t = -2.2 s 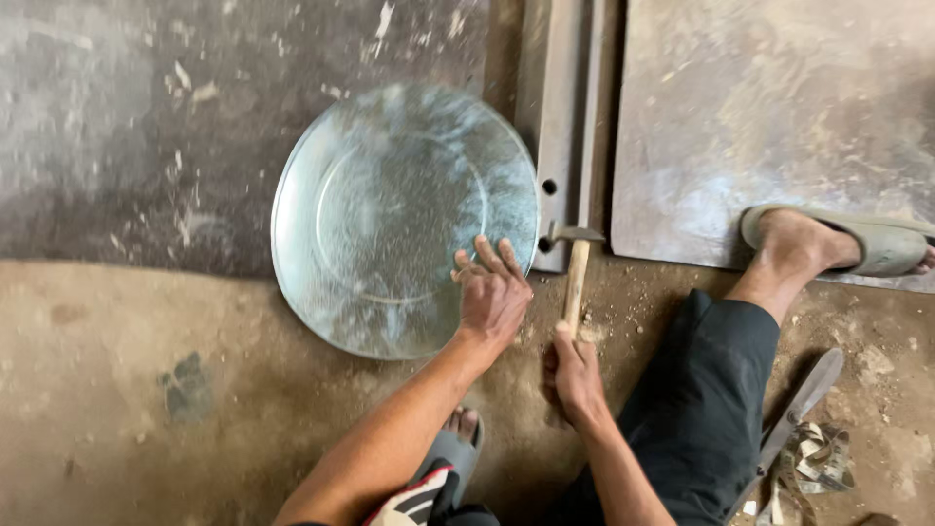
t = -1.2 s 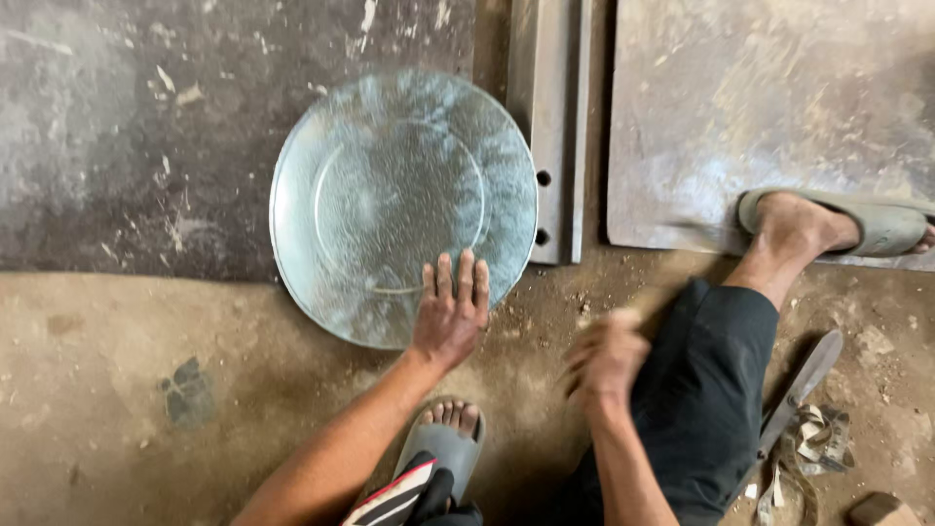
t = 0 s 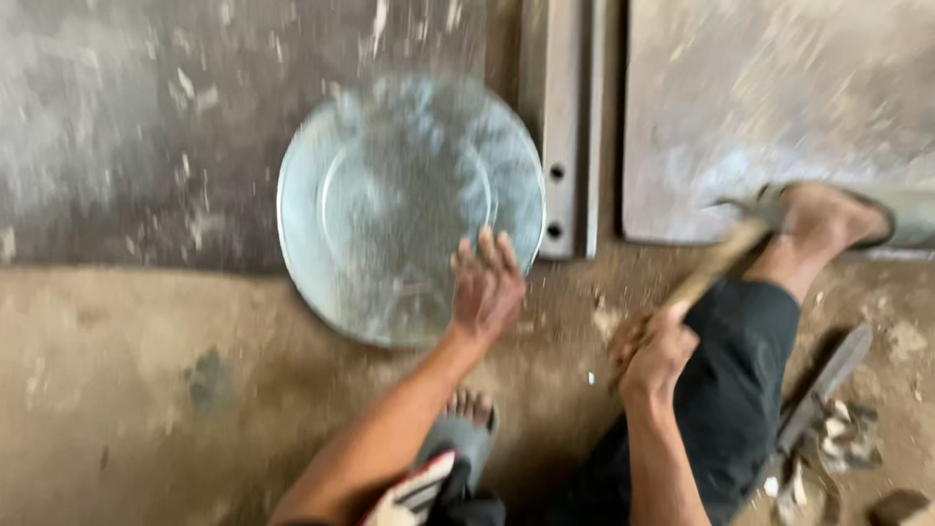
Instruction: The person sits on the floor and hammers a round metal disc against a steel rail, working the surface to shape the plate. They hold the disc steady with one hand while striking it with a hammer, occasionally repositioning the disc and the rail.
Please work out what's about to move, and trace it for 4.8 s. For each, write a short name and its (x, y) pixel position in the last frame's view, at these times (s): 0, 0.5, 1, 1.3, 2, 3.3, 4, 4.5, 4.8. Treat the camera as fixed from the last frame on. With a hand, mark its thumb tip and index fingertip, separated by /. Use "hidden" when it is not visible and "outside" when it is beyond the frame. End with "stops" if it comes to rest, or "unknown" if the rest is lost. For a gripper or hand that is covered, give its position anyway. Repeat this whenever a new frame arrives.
wooden-handled hammer: (698, 281) (586, 295) (715, 294) (673, 293) (662, 284) (682, 275) (711, 290) (673, 288) (710, 289)
left hand: (505, 268)/(500, 230) (510, 264)/(505, 225) (487, 319)/(495, 262) (468, 308)/(483, 268) (493, 296)/(492, 257) (516, 266)/(509, 229) (499, 333)/(497, 269) (466, 321)/(477, 272) (479, 313)/(484, 263)
right hand: (633, 302)/(610, 327) (593, 313)/(587, 350) (668, 324)/(640, 337) (627, 316)/(603, 330) (626, 310)/(601, 330) (639, 305)/(620, 323) (664, 328)/(646, 338) (646, 304)/(626, 327) (669, 305)/(649, 312)

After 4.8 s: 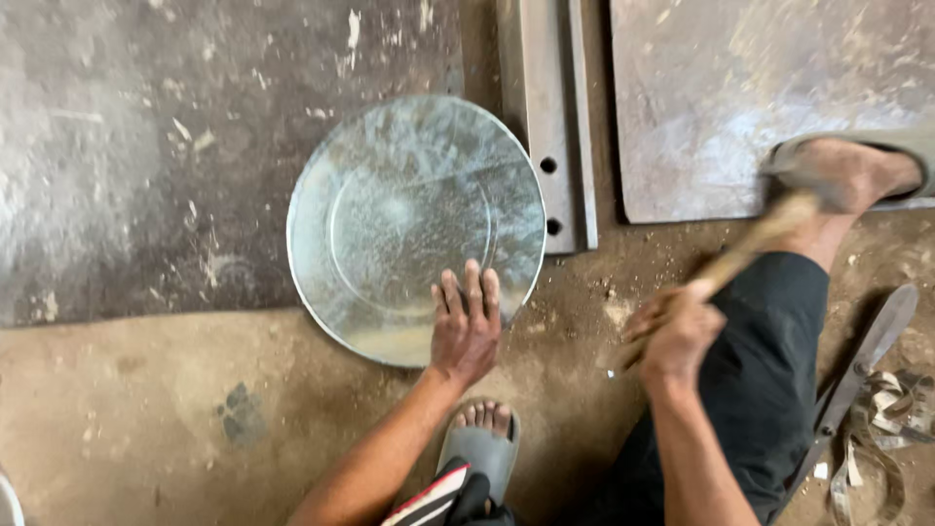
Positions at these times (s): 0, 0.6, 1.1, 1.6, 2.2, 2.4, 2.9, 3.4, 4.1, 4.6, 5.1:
round galvanized metal disc: (416, 231) (414, 232) (413, 230) (414, 226) (414, 232) (417, 229) (413, 229) (394, 239) (412, 229) stops
wooden-handled hammer: (728, 266) (728, 268) (593, 283) (715, 285) (641, 255) (620, 261) (689, 260) (738, 267) (726, 253) (635, 249) (726, 232)
left hand: (490, 317)/(487, 267) (497, 301)/(488, 256) (503, 287)/(493, 245) (510, 277)/(499, 231) (458, 327)/(475, 280) (460, 333)/(473, 280) (472, 323)/(476, 269) (467, 318)/(479, 273) (472, 315)/(480, 268) (481, 318)/(485, 268) (489, 311)/(487, 262)
right hand: (684, 287)/(664, 297) (674, 293)/(638, 316) (597, 313)/(591, 347) (636, 317)/(611, 338) (621, 286)/(610, 310) (651, 283)/(637, 308) (648, 289)/(636, 305) (702, 297)/(668, 320) (669, 275)/(641, 313) (631, 269)/(624, 302) (663, 266)/(644, 288)

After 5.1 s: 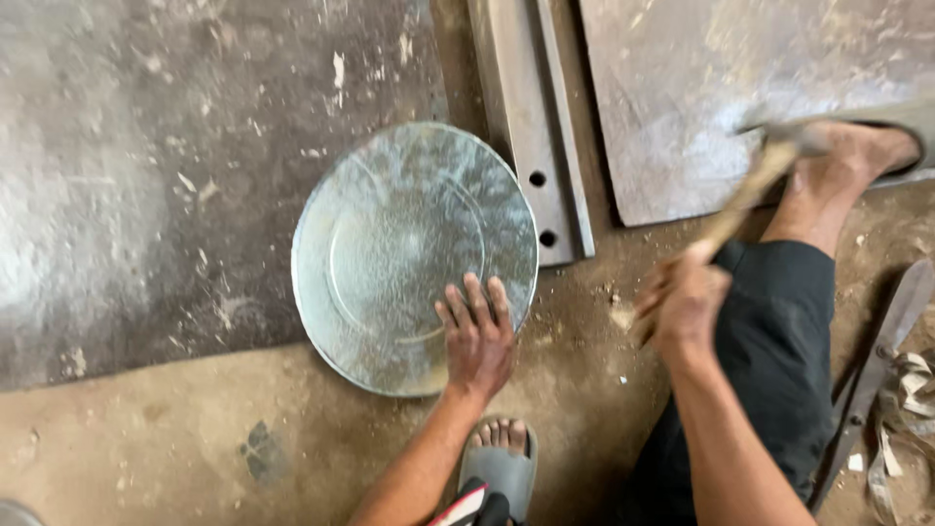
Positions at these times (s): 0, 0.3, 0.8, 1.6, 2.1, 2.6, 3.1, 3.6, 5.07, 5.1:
round galvanized metal disc: (415, 259) (416, 260) (414, 266) (418, 263) (411, 268) (413, 264) (419, 258) (394, 271) (421, 265) (419, 266)
wooden-handled hammer: (726, 224) (742, 214) (601, 270) (711, 239) (592, 285) (693, 278) (653, 262) (645, 276) (722, 244) (676, 257)
left hand: (497, 326)/(490, 278) (502, 318)/(490, 271) (501, 319)/(489, 274) (510, 307)/(494, 263) (502, 294)/(489, 258) (515, 283)/(494, 244) (462, 350)/(472, 307) (463, 345)/(468, 300) (493, 341)/(488, 298) (492, 342)/(486, 298)
right hand: (667, 264)/(650, 288) (673, 252)/(653, 285) (636, 281)/(630, 308) (665, 269)/(644, 297) (615, 296)/(610, 334) (637, 315)/(610, 344) (643, 290)/(629, 313) (632, 311)/(623, 329) (660, 277)/(641, 302) (652, 280)/(635, 307)

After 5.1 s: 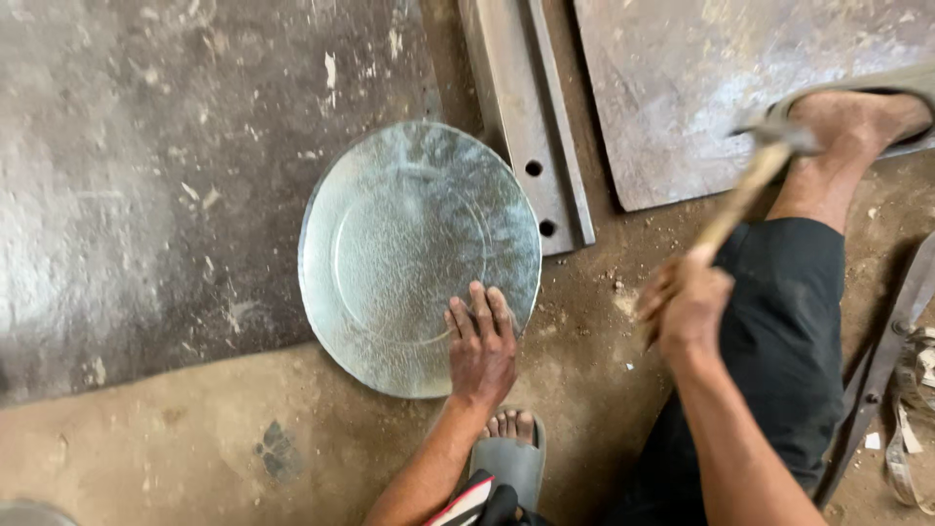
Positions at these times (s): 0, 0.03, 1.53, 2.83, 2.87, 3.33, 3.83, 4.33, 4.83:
wooden-handled hammer: (723, 224) (676, 239) (612, 258) (600, 287) (621, 277) (630, 219) (693, 250) (646, 236) (702, 208)
left hand: (496, 331)/(488, 289) (495, 332)/(487, 289) (502, 310)/(486, 265) (515, 291)/(495, 244) (515, 289)/(494, 244) (522, 268)/(503, 232) (483, 342)/(503, 299) (487, 339)/(501, 293) (499, 335)/(505, 286)
right hand: (660, 259)/(643, 286) (652, 263)/(637, 291) (615, 284)/(607, 316) (601, 312)/(594, 342) (609, 305)/(599, 336) (611, 274)/(607, 293) (700, 279)/(681, 294) (642, 260)/(635, 283) (668, 237)/(650, 262)

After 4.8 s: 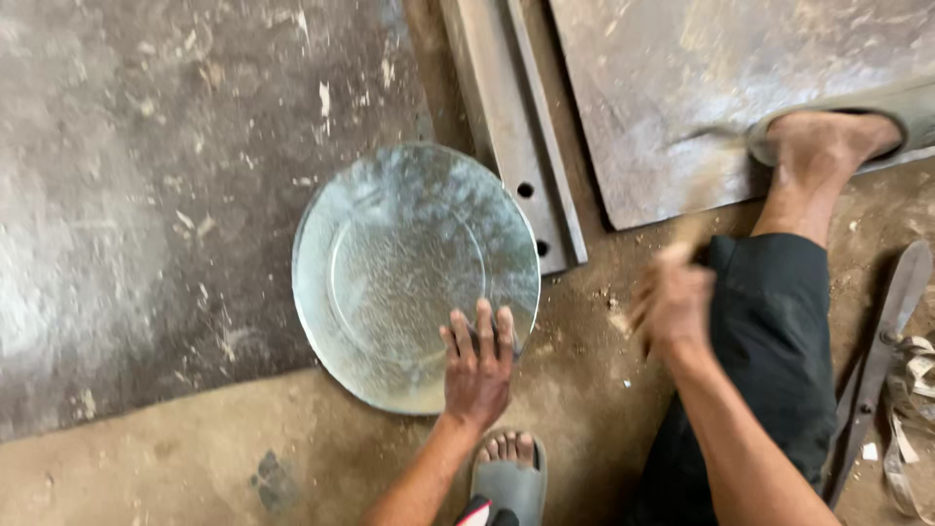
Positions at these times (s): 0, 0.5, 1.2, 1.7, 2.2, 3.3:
wooden-handled hammer: (690, 226) (626, 255) (660, 254) (628, 268) (653, 277) (701, 280)
left hand: (496, 357)/(501, 307) (498, 354)/(496, 307) (509, 347)/(501, 299) (513, 323)/(502, 282) (527, 321)/(503, 282) (471, 370)/(482, 328)
right hand: (658, 256)/(641, 280) (622, 294)/(618, 309) (639, 285)/(626, 311) (644, 293)/(630, 322) (645, 297)/(632, 331) (674, 318)/(654, 337)

